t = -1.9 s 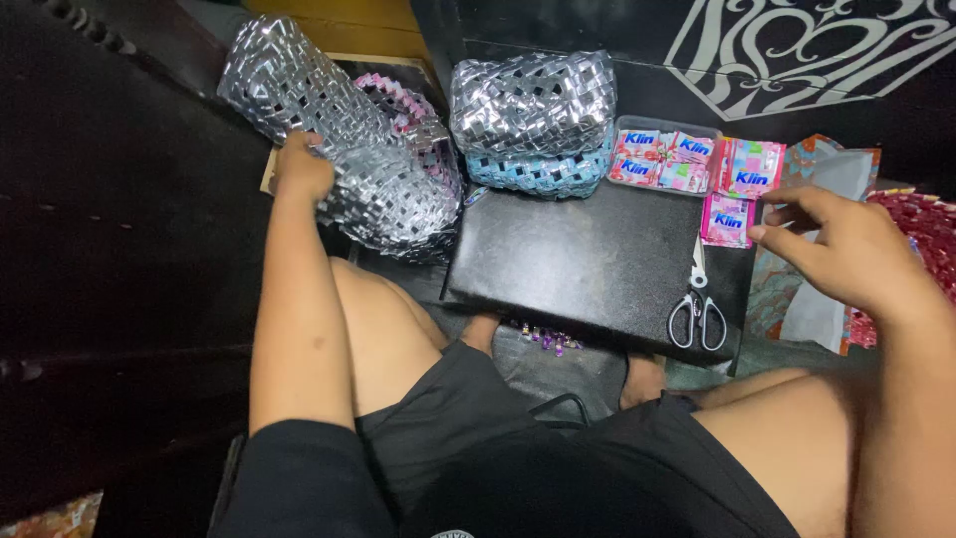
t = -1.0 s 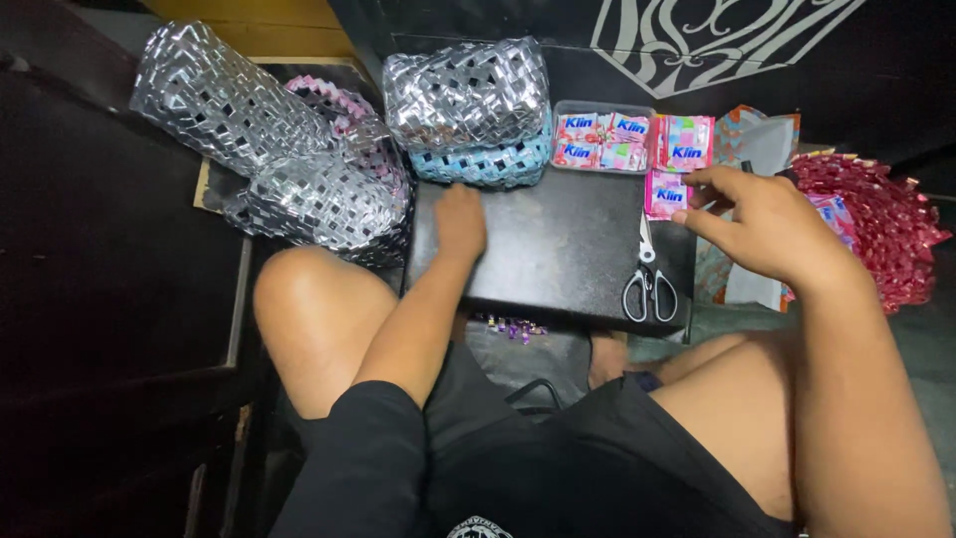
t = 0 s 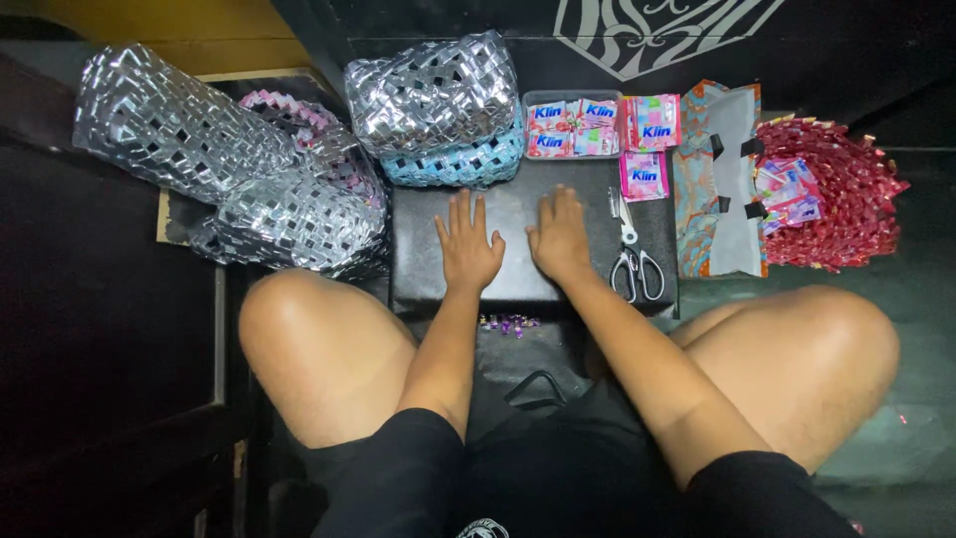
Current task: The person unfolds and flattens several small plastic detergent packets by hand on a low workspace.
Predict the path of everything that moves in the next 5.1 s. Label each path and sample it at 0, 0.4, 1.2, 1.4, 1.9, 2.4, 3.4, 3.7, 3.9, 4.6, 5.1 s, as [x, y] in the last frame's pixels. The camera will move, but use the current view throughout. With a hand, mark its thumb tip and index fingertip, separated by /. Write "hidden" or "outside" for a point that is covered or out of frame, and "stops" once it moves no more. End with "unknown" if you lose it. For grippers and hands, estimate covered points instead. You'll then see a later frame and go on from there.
left hand: [496, 236]/[480, 197] [501, 238]/[490, 197] [490, 231]/[465, 197] [486, 226]/[468, 196] [495, 223]/[451, 202] [506, 231]/[461, 209] [505, 236]/[465, 211] [510, 266]/[471, 203] [496, 273]/[469, 204] [504, 268]/[474, 210] [504, 228]/[492, 210]
right hand: [527, 226]/[542, 197] [558, 212]/[596, 182] [492, 223]/[515, 189] [488, 219]/[501, 188] [562, 197]/[573, 183] [618, 187]/[632, 187] [576, 177]/[588, 162] [553, 147]/[559, 134] [545, 146]/[555, 133] [555, 140]/[554, 144] [550, 142]/[545, 148]

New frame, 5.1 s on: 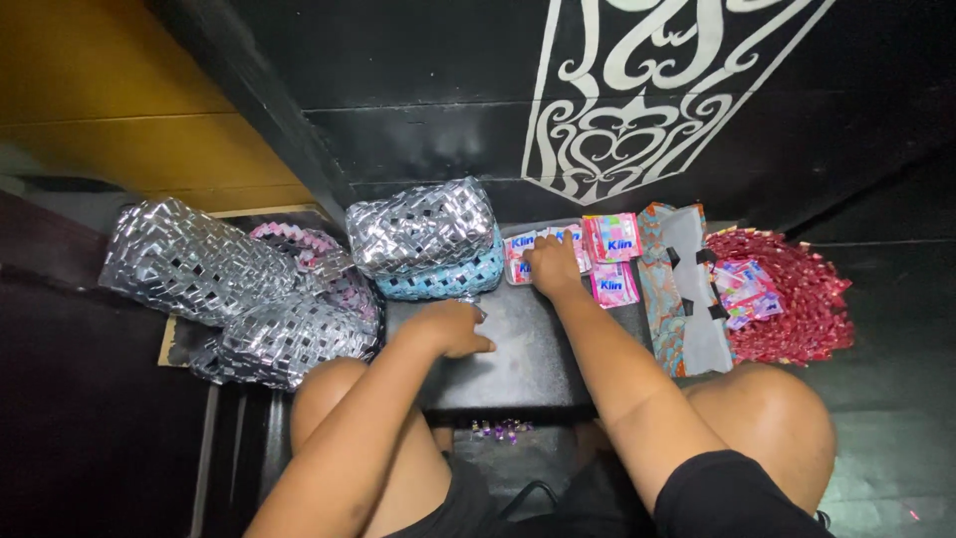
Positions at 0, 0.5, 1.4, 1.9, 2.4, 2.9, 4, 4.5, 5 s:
pink Klin detergent packet: [518, 269] [518, 269] [522, 247] [546, 255] [590, 235] [575, 254] [556, 260] [563, 271] [574, 283]
left hand: [493, 341]/[482, 323] [514, 337]/[508, 317] [498, 283]/[492, 276] [537, 264]/[550, 249] [561, 318]/[558, 301] [575, 284]/[565, 243] [562, 278]/[560, 253] [565, 280]/[564, 276] [554, 285]/[561, 275]
right hand: [532, 256]/[528, 260] [532, 261]/[524, 259] [525, 255]/[533, 253] [562, 256]/[562, 246] [589, 230]/[584, 221] [594, 245]/[576, 227] [565, 261]/[550, 221] [570, 261]/[552, 231] [601, 287]/[577, 236]

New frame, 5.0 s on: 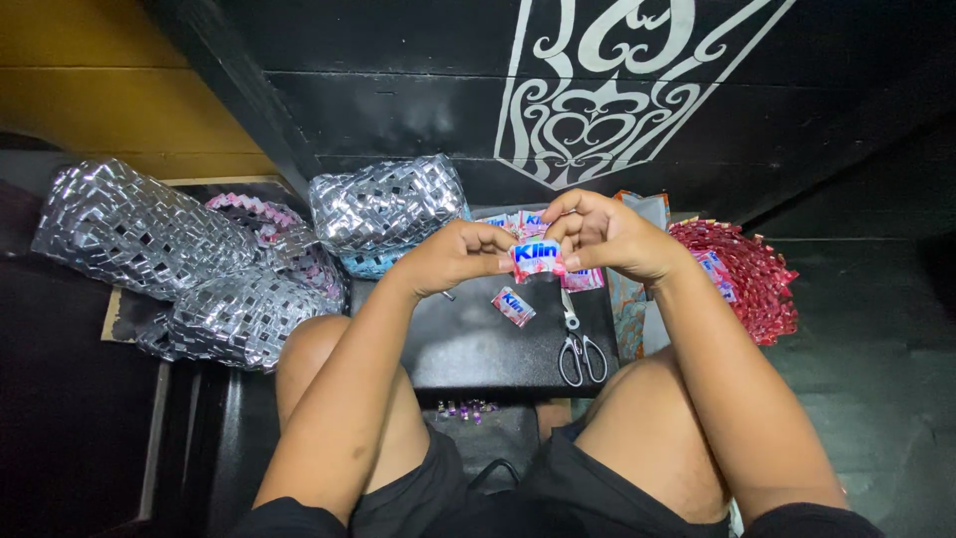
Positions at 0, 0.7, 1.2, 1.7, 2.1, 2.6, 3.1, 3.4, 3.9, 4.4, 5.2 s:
pink Klin detergent packet: [535, 257] [526, 231] [507, 236] [516, 220] [499, 232] [508, 228] [507, 218] [509, 220] [513, 231] [504, 227] [503, 241]
left hand: [519, 265]/[527, 256] [528, 242]/[522, 228] [501, 223]/[512, 214] [501, 233]/[512, 234] [489, 234]/[480, 243] [495, 233]/[489, 232] [501, 230]/[487, 213] [503, 227]/[494, 213] [511, 244]/[508, 225] [490, 232]/[494, 228] [498, 256]/[492, 249]
right hand: [565, 269]/[544, 217] [531, 230]/[535, 212] [513, 233]/[515, 224] [528, 223]/[521, 216] [509, 241]/[512, 239] [519, 234]/[517, 224] [517, 226]/[520, 226] [519, 227]/[528, 231] [522, 235]/[530, 242] [513, 233]/[525, 245] [518, 245]/[520, 245]

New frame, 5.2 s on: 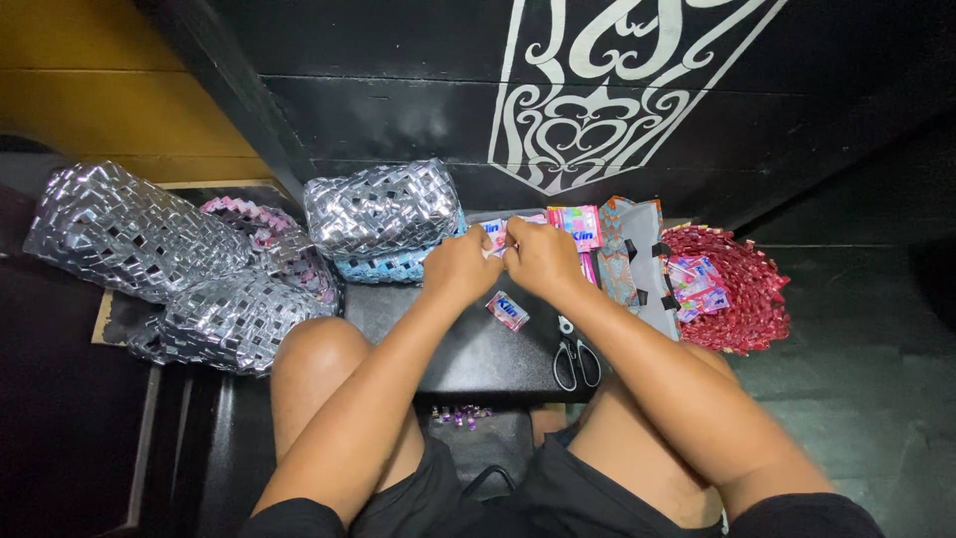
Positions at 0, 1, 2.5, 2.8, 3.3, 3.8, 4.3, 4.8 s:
pink Klin detergent packet: [497, 244] [485, 272] hidden hidden [466, 317] stops
pink Klin detergent packet: [508, 311] [503, 304] [516, 310] [517, 281] [499, 221] [478, 219] [494, 213] [520, 321]
left hand: [493, 258]/[487, 252] [488, 287]/[489, 267] [488, 319]/[489, 315] [487, 313]/[498, 305] [496, 258]/[485, 252] [478, 227]/[473, 219] stops
right hand: [512, 248]/[515, 248] [511, 335]/[495, 327] [526, 312]/[521, 303] [531, 277]/[521, 270] [511, 223]/[511, 206] [488, 218]/[485, 202] [501, 210]/[498, 197] [515, 309]/[515, 309]

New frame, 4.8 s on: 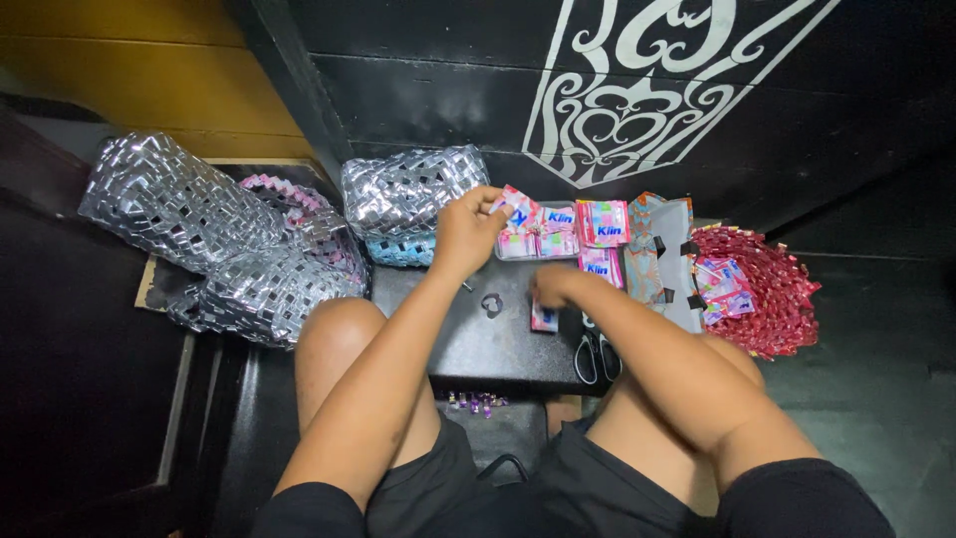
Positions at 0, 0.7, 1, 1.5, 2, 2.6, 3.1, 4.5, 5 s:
pink Klin detergent packet: [514, 209] [528, 231] [517, 227] [525, 224] [531, 221] [531, 216] [535, 225] [556, 243] [549, 232]
left hand: [509, 211]/[508, 201] [520, 220]/[521, 219] [511, 208]/[499, 233] [526, 221]/[517, 240] [534, 207]/[520, 233] [539, 205]/[524, 210] [538, 229]/[529, 225] [550, 247]/[551, 246] [540, 224]/[541, 227]
right hand: [538, 302]/[538, 302] [532, 210]/[520, 205] [525, 221]/[518, 218] [537, 233]/[528, 214] [544, 218]/[540, 221] [533, 225]/[535, 231] [546, 231]/[550, 237] [556, 231]/[558, 236] [559, 235]/[558, 236]

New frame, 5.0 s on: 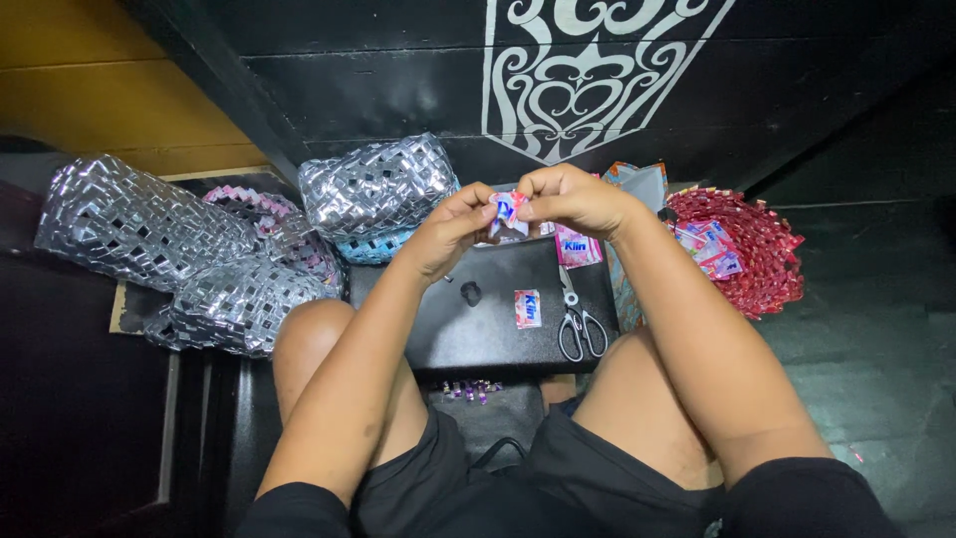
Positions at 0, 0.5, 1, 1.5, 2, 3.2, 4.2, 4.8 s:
pink Klin detergent packet: [508, 214] [500, 203] [487, 200] [490, 206] [482, 201] [487, 194] [474, 208] [489, 201]
left hand: [496, 206]/[499, 209] [496, 204]/[496, 191] [481, 201]/[482, 189] [488, 216]/[484, 212] [473, 209]/[472, 197] [480, 194]/[475, 189] [467, 210]/[461, 209] [491, 210]/[486, 195]
right hand: [519, 216]/[518, 216] [504, 201]/[508, 196] [495, 203]/[506, 214] [505, 198]/[519, 211] [495, 209]/[510, 221] [481, 199]/[488, 180] [483, 207]/[498, 214] [500, 198]/[496, 175]

